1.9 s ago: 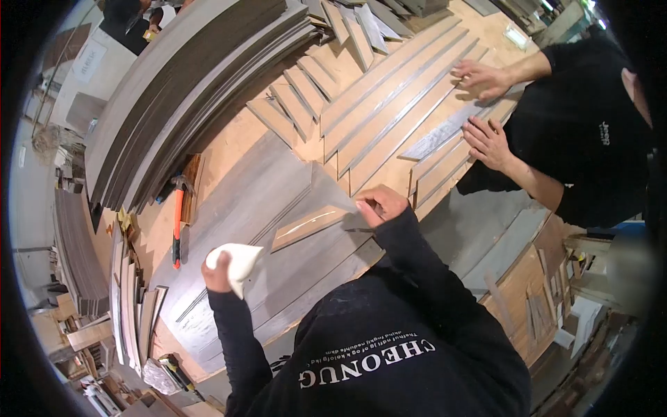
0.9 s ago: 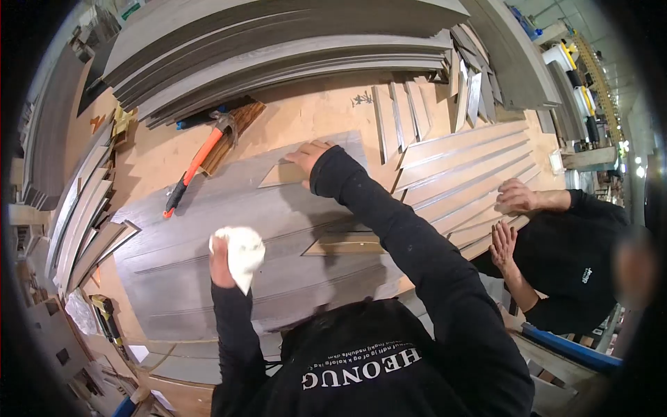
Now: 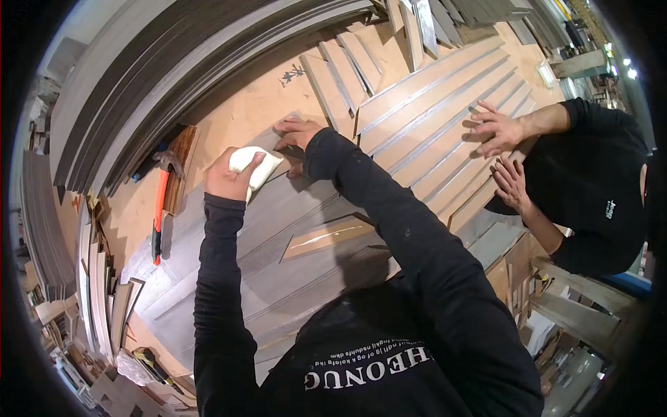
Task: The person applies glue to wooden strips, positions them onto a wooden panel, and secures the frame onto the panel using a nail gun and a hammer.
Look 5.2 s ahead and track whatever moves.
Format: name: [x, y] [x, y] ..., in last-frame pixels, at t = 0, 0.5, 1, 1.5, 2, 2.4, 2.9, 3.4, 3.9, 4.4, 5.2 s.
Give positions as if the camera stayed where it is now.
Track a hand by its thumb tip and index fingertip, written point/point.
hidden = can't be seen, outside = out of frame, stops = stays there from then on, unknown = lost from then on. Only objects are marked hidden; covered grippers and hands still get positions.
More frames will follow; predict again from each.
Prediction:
white glue bag: [255, 167] [244, 173] [225, 183] [210, 197] [182, 236] [251, 320] [310, 264] [517, 155] [542, 103] [542, 105] [540, 110]
short mitered wooden strip: [278, 167] [270, 169] [260, 172] stops
left hand: [261, 155]/[249, 156] [250, 162]/[235, 163] [231, 175]/[217, 176] [218, 187]/[203, 187] [180, 222]/[174, 221] [224, 310]/[259, 294] [296, 254]/[328, 210] [523, 124]/[523, 136] [548, 99]/[540, 95] [549, 107]/[541, 99] [545, 114]/[539, 105]
right hand: [295, 175]/[279, 147] [296, 175]/[280, 147] [296, 174]/[281, 147] [296, 175]/[280, 148] [300, 175]/[285, 137] [367, 307]/[359, 284] [441, 267]/[441, 251] [531, 154]/[537, 150] [527, 140]/[533, 139] [531, 142]/[537, 139] [529, 140]/[531, 141]

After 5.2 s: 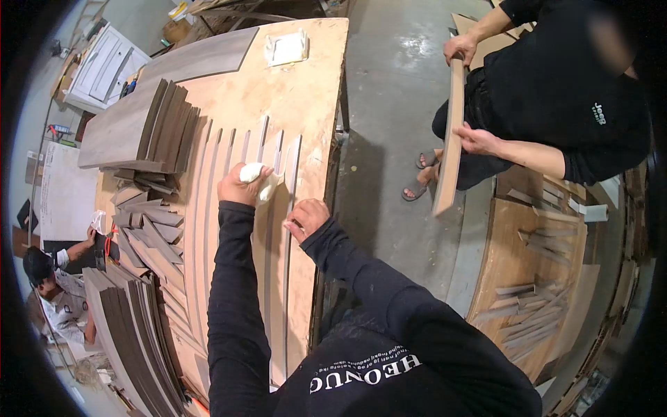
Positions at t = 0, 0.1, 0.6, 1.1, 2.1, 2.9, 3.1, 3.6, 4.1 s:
white glue bag: [261, 179] [258, 193] [250, 295] [245, 367] outside outside outside outside [286, 398]
left hand: [269, 170]/[256, 171] [268, 180]/[255, 182] [261, 255]/[250, 258] [255, 331]/[246, 335] [270, 394]/[263, 393] [282, 396]/[276, 397] [283, 393]/[275, 394] [283, 378]/[273, 380] [281, 340]/[268, 339]
right hand: [290, 224]/[294, 220] [287, 226]/[296, 222] [325, 263]/[332, 260] [406, 295]/[408, 302] [385, 298]/[389, 298] [396, 315]/[401, 317] [399, 315]/[404, 317] [411, 310]/[414, 312] [425, 308]/[424, 308]

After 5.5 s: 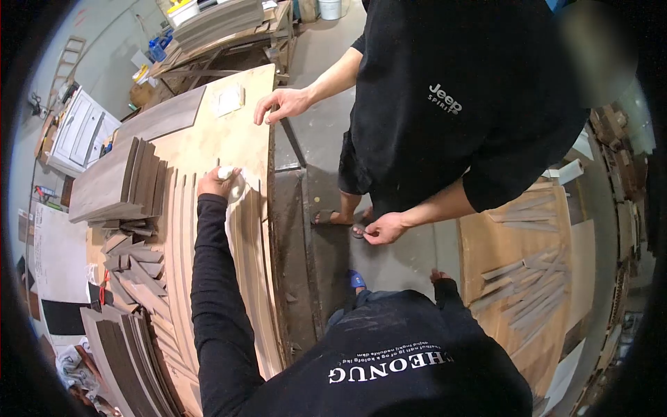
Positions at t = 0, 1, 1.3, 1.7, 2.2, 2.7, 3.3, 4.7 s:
white glue bag: [230, 180] [256, 259] [258, 238] [207, 228] stops
left hand: [238, 170]/[229, 172] [218, 276]/[232, 245] [232, 276]/[242, 249] [319, 414]/[331, 414] outside outside outside outside
right hand: [431, 270]/[433, 279] [388, 257]/[394, 264] [388, 270]/[394, 275] [320, 379]/[321, 378] outside/[232, 411] [244, 385]/[232, 373] outside outside

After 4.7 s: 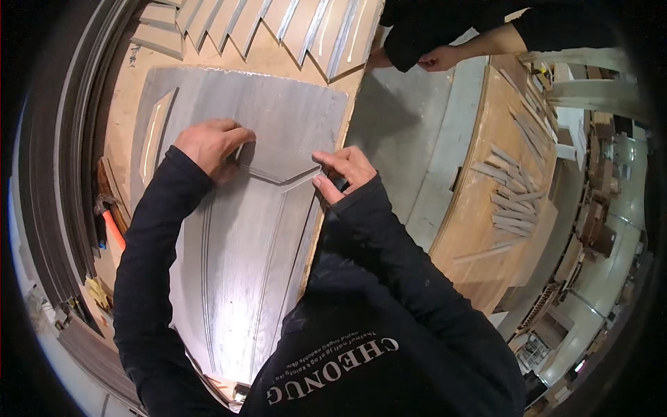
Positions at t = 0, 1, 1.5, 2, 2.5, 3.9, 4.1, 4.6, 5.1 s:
short mitered wooden strip: [277, 162] [274, 168] [260, 162] [261, 160] [253, 171] stops
left hand: [226, 160]/[245, 137] [244, 185]/[238, 134] [290, 260]/[254, 215] [303, 256]/[270, 231] [228, 255]/[180, 239] [293, 291]/[263, 280] [288, 290]/[261, 278] [198, 252]/[162, 242] [158, 164]/[148, 172]
right hand: [320, 182]/[321, 154] [316, 183]/[318, 158] [323, 172]/[320, 159] [321, 163]/[317, 159] [249, 185]/[248, 142] [333, 158]/[327, 155] [325, 139]/[324, 135] [334, 166]/[328, 145] [266, 108]/[256, 87]

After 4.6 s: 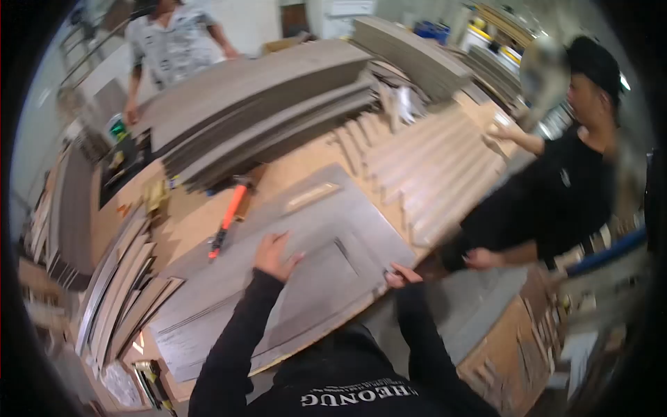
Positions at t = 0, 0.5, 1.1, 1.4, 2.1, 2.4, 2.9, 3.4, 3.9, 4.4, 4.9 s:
short mitered wooden strip: [357, 257] [357, 257] [357, 257] [357, 257] [357, 257] [357, 257] [352, 245] [365, 221] [313, 217] hidden hidden
short mitered wooden strip: [312, 196] [311, 195] [216, 367] [194, 399] [157, 347] [160, 350] [178, 379] [180, 371] [189, 369] stops
gray framed door panel: [271, 308] [271, 308] [271, 308] [271, 308] [271, 308] [271, 308] [282, 327] [285, 312] [251, 299] [244, 298] [240, 294]
left hand: [302, 257]/[289, 235] [306, 206]/[293, 202] [191, 382]/[217, 371] outside/[198, 412] [170, 359]/[159, 358] [173, 359]/[162, 361] [196, 403]/[185, 394] [203, 401]/[200, 393] [215, 395]/[198, 388] [211, 396]/[197, 389] [209, 397]/[198, 391]
right hand: [393, 278]/[395, 268] [385, 231]/[386, 220] [218, 369]/[197, 335] [183, 385]/[183, 364] [208, 312]/[199, 296] [209, 313]/[200, 297] [226, 341]/[210, 316] [295, 333]/[279, 317] [217, 393]/[198, 380] stops

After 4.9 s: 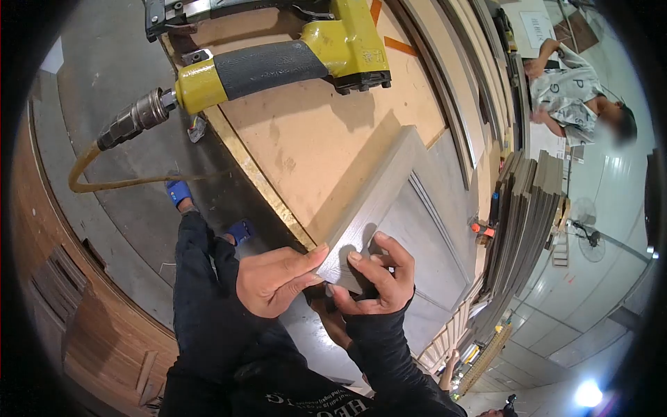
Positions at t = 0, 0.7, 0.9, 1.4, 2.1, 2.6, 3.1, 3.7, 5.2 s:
short mitered wooden strip: [373, 203] [372, 204] [378, 206] [388, 213] [375, 202] [374, 202] [374, 202] [374, 202] [281, 292]
gray framed door panel: [423, 246] [427, 251] [430, 258] [437, 276] [417, 255] [417, 255] [418, 255] [419, 256] [385, 294]
yellow pneumatic nail gun: [281, 50] [281, 50] [281, 50] [343, 17] [223, 245] [219, 245] [215, 247] [217, 247] [138, 138]
left hand: [314, 278]/[324, 248] [317, 281]/[319, 258] [314, 290]/[318, 267] [285, 83]/outside [213, 275]/[240, 235] [207, 269]/[225, 234] [192, 276]/[223, 239] [205, 269]/[221, 235] unknown
right hand: [336, 283]/[355, 257] [335, 280]/[352, 260] [340, 286]/[356, 264] [349, 296]/[369, 274] [341, 284]/[358, 258] [337, 285]/[355, 257] [340, 284]/[357, 259] [337, 282]/[356, 256] [373, 336]/[407, 339]

